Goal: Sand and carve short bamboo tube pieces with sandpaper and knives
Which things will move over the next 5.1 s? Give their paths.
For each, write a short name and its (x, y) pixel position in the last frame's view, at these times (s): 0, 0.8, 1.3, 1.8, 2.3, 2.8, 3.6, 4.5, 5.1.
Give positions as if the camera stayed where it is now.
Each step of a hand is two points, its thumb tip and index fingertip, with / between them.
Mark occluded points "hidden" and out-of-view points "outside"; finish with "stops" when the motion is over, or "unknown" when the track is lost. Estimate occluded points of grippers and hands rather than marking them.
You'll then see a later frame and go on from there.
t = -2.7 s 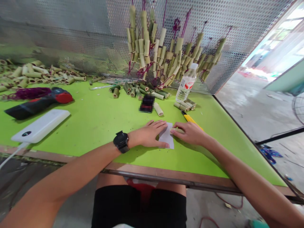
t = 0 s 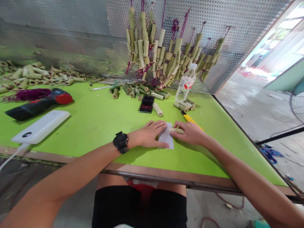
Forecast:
right hand: (170, 132)/(173, 131) (170, 132)/(174, 132) (170, 132)/(172, 132) (169, 133)/(171, 132) (169, 133)/(171, 132) (169, 133)/(171, 132) (168, 133)/(170, 132) (170, 130)/(173, 129) (167, 135)/(169, 136)

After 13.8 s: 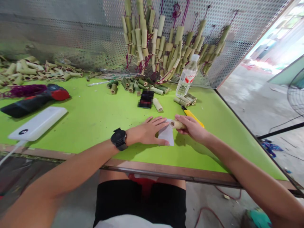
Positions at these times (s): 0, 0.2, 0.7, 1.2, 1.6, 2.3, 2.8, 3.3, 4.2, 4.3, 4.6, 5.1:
short pale bamboo tube: (178, 125) (178, 123) (173, 128) (169, 131) (172, 128) (172, 132) (172, 131) (173, 134) (175, 129) (173, 134) (174, 131) (174, 129)
right hand: (173, 114)/(175, 126) (174, 114)/(175, 125) (166, 133)/(167, 127) (165, 132)/(167, 134) (167, 133)/(170, 125) (167, 136)/(167, 131) (169, 134)/(166, 128) (167, 135)/(168, 132) (168, 129)/(170, 128) (167, 132)/(168, 131) (167, 129)/(169, 130) (168, 129)/(171, 129)

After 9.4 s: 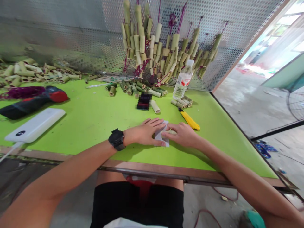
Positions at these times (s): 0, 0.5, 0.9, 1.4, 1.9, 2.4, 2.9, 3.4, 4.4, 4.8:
short pale bamboo tube: (170, 132) (173, 126) (171, 129) (170, 131) (173, 126) (172, 130) (173, 126) (172, 128) (167, 128) (166, 130)
right hand: (162, 132)/(165, 133) (166, 127)/(170, 127) (164, 128)/(168, 130) (162, 129)/(166, 133) (165, 125)/(170, 130) (165, 129)/(170, 130) (167, 124)/(171, 127) (163, 127)/(168, 131) (163, 132)/(169, 134) (162, 132)/(160, 132)

